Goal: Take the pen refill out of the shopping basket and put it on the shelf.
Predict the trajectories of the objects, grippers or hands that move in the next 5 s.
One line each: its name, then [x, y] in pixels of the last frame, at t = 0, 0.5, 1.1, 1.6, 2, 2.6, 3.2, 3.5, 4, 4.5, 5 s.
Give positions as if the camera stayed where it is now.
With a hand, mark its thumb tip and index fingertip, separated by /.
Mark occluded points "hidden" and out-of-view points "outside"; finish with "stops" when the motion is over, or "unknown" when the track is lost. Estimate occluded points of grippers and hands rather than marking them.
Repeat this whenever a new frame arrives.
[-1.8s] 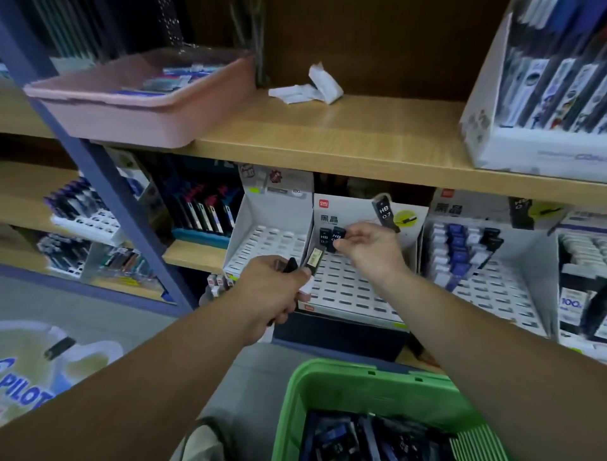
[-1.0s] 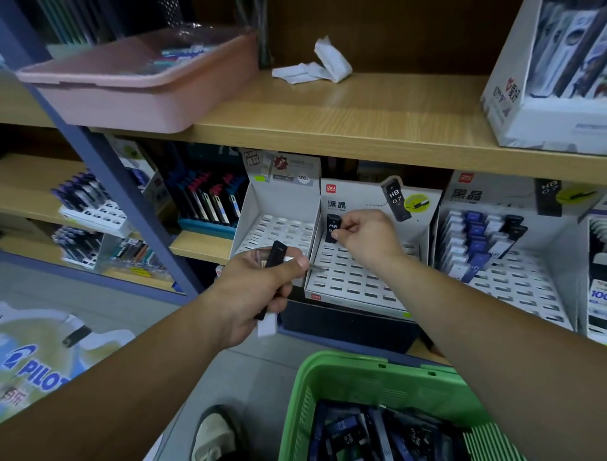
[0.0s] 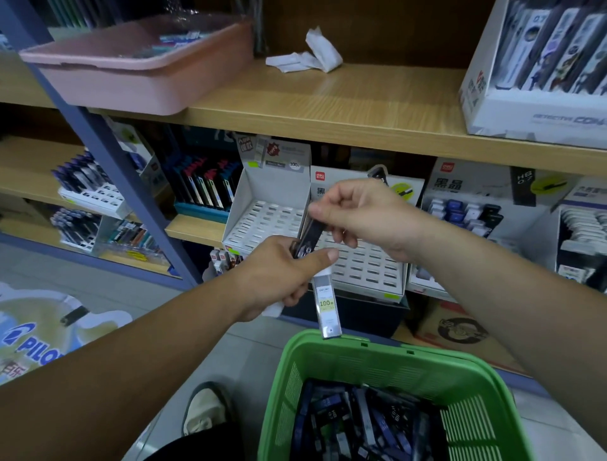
long black HB refill case: [309, 238] [361, 221] [458, 267] [502, 233] [490, 233] [489, 237] [484, 234] [484, 234] hidden hidden hidden
clear white-capped refill case with yellow label: [326, 303] [323, 289] [423, 297] [413, 309] [432, 289] [411, 273] [333, 243] [309, 221] [264, 202] [249, 189] [258, 186]
clear white-capped refill case with yellow label: [274, 307] [288, 295] [395, 296] [388, 307] [400, 311] [367, 305] [292, 299] [226, 235] [223, 236] [220, 237] [217, 237]
left hand: [336, 253]/[312, 268] [323, 244]/[320, 248] [462, 219]/[445, 234] [446, 236]/[430, 258] [448, 239]/[444, 270] [421, 227]/[414, 253] [317, 217]/[318, 241] [245, 230]/[236, 230] [253, 239]/[235, 242] [214, 233]/[225, 238] [236, 224]/[232, 231]
right hand: [310, 212]/[318, 219] [392, 219]/[390, 222] [459, 271]/[467, 271] [508, 236]/[520, 238] [496, 238]/[506, 239] [493, 222]/[507, 226] [331, 251]/[337, 242] [311, 213]/[312, 212] [269, 200]/[271, 197] [255, 182]/[250, 178] [266, 180]/[259, 175]

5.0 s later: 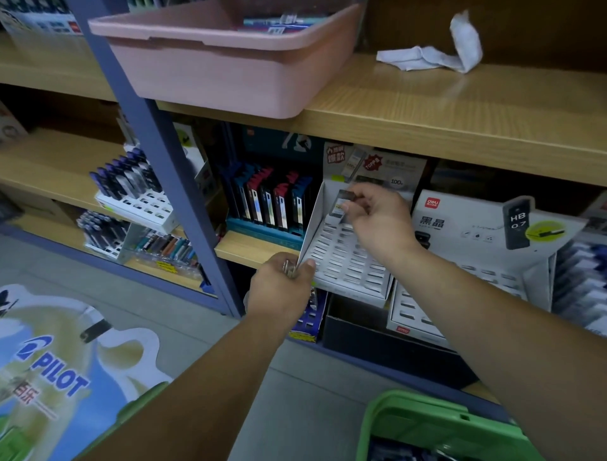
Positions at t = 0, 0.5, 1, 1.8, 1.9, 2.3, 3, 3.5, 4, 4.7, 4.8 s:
clear white-capped refill case with yellow label: [339, 208] [326, 209] [333, 201] [341, 225] [342, 222] [333, 214] [325, 218] [327, 209] [327, 209] hidden hidden
clear white-capped refill case with yellow label: [287, 268] [288, 274] [284, 273] [289, 252] [287, 251] [283, 268] [291, 284] [328, 229] [328, 236] [326, 219] [326, 219]
left hand: [313, 254]/[304, 261] [301, 271]/[299, 276] [299, 275]/[294, 277] [314, 233]/[314, 235] [312, 238]/[307, 244] [303, 273]/[298, 277] [272, 224]/[286, 248] [314, 245]/[314, 241] [325, 247]/[328, 251] [310, 271]/[306, 262] [309, 272]/[305, 262]
right hand: [348, 201]/[340, 194] [337, 204]/[331, 200] [341, 196]/[335, 179] [345, 223]/[345, 219] [347, 216]/[349, 211] [336, 212]/[342, 206] [336, 217]/[333, 195] [342, 234]/[341, 230] [340, 229]/[342, 218] [333, 220]/[329, 210] [332, 217]/[330, 199]

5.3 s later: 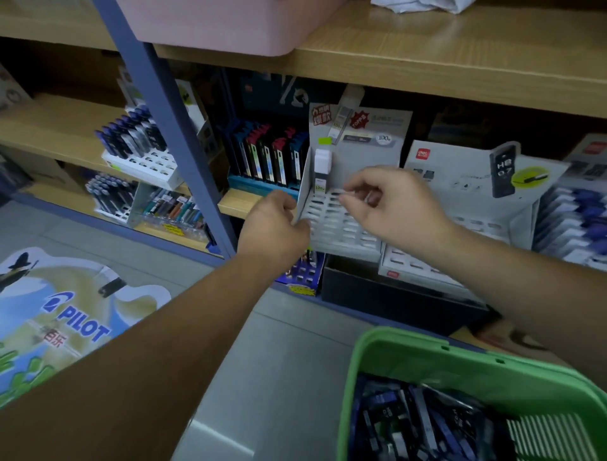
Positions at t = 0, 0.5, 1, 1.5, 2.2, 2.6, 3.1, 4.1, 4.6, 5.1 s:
left hand: [308, 216]/[295, 202] [432, 385]/[431, 377] outside/[397, 453] outside/[400, 430] outside/[411, 417] [415, 449]/[388, 388] [413, 441]/[386, 374] [410, 453]/[393, 385] [436, 422]/[401, 405] [414, 421]/[397, 408]
right hand: [342, 196]/[343, 193] outside outside/[452, 426] outside/[463, 408] [448, 433]/[459, 422] [453, 424]/[458, 400] [450, 424]/[447, 391] [456, 429]/[452, 409] [452, 439]/[452, 425] [451, 448]/[446, 421]

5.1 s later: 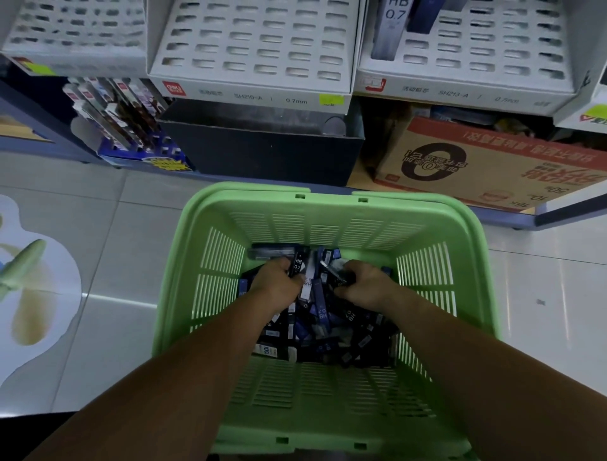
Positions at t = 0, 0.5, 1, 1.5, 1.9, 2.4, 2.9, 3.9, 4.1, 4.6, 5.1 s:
short grey HB refill case: hidden hidden hidden hidden hidden hidden hidden [299, 3] outside outside outside
short black lead refill case: hidden [298, 271] [312, 223] outside [288, 87] [364, 95] [334, 75] outside outside outside outside
wide refill case with blue 100 label: hidden [334, 251] [362, 217] outside outside [461, 69] [401, 111] outside outside outside outside
wide refill case with blue 100 label: hidden hidden [424, 288] [435, 137] [393, 184] hidden hidden hidden hidden hidden hidden
left hand: [301, 275]/[292, 267] [293, 277]/[298, 263] [338, 180]/[331, 222] outside/[260, 36] [317, 96]/[336, 122] [390, 68]/[400, 143] [380, 56]/[329, 141] outside/[172, 55] outside/[207, 40] outside/[154, 30] outside
right hand: [334, 290]/[337, 268] [335, 277]/[329, 266] [341, 247]/[333, 268] outside outside/[358, 4] [425, 1]/[402, 26] [399, 42]/[386, 66] [310, 59]/[299, 21] [225, 5]/outside outside outside

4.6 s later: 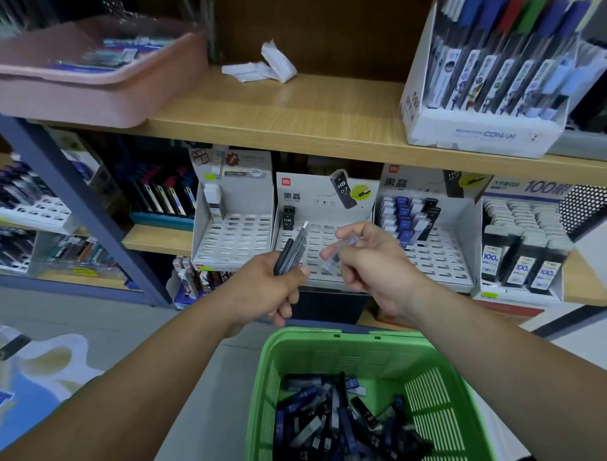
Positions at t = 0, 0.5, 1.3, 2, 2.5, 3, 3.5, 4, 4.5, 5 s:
short grey HB refill case: [339, 254] [320, 250] [314, 213] [304, 213] stops
short black lead refill case: [284, 258] [274, 245] [264, 242] [284, 243] [279, 255] [281, 247] [290, 226] [285, 250] [301, 215] [289, 218]
wide refill case with blue 100 label: [297, 248] [286, 238] [275, 230] [293, 242] [294, 245] [301, 248] [253, 216] [273, 216] [259, 232] [259, 231]
wide refill case with blue 100 label: hidden hidden hidden [277, 275] [270, 266] [264, 257] [257, 249] [264, 248] [257, 265] [253, 266]
left hand: [309, 265]/[301, 275] [305, 251]/[305, 261] [286, 238]/[277, 257] [285, 243]/[289, 261] [287, 252]/[292, 253] [294, 246]/[296, 244] [251, 222]/[264, 227] [265, 224]/[278, 232] [255, 237]/[265, 248] [253, 236]/[262, 245]
right hand: [343, 261]/[341, 240] [320, 249]/[313, 241] [312, 218]/[319, 214] [310, 227]/[304, 222] [306, 194]/[309, 202] [297, 239]/[294, 233] [305, 234]/[305, 225] [292, 259]/[288, 248] [290, 227]/[293, 223] [286, 232]/[293, 226]

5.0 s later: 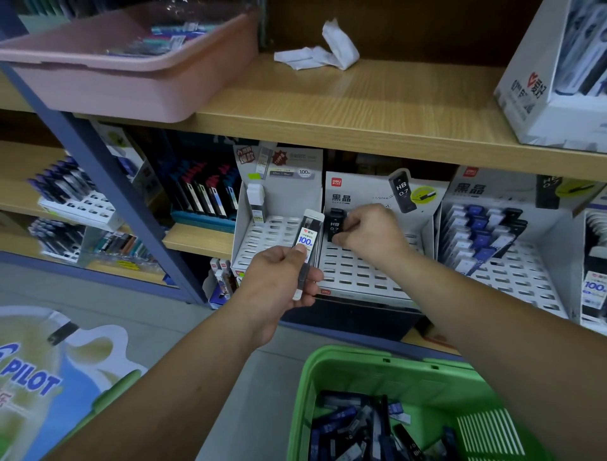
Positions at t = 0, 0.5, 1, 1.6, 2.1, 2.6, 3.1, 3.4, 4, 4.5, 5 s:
wide refill case with blue 100 label: [307, 240] [313, 243] [503, 291] outside outside outside outside stops
wide refill case with blue 100 label: [301, 279] [301, 274] [406, 282] outside outside outside outside outside outside outside outside
wide refill case with blue 100 label: [595, 285] [595, 285] [595, 285] [595, 285] [595, 285] [595, 285] [595, 285] [595, 285] outside [598, 289] outside
left hand: [302, 246]/[310, 256] [306, 248]/[312, 258] [412, 246]/[430, 270] outside [600, 343]/[599, 345] outside outside outside outside outside outside
right hand: [334, 239]/[342, 233] [342, 218]/[329, 213] [505, 271]/[515, 261] outside outside outside outside outside outside outside outside

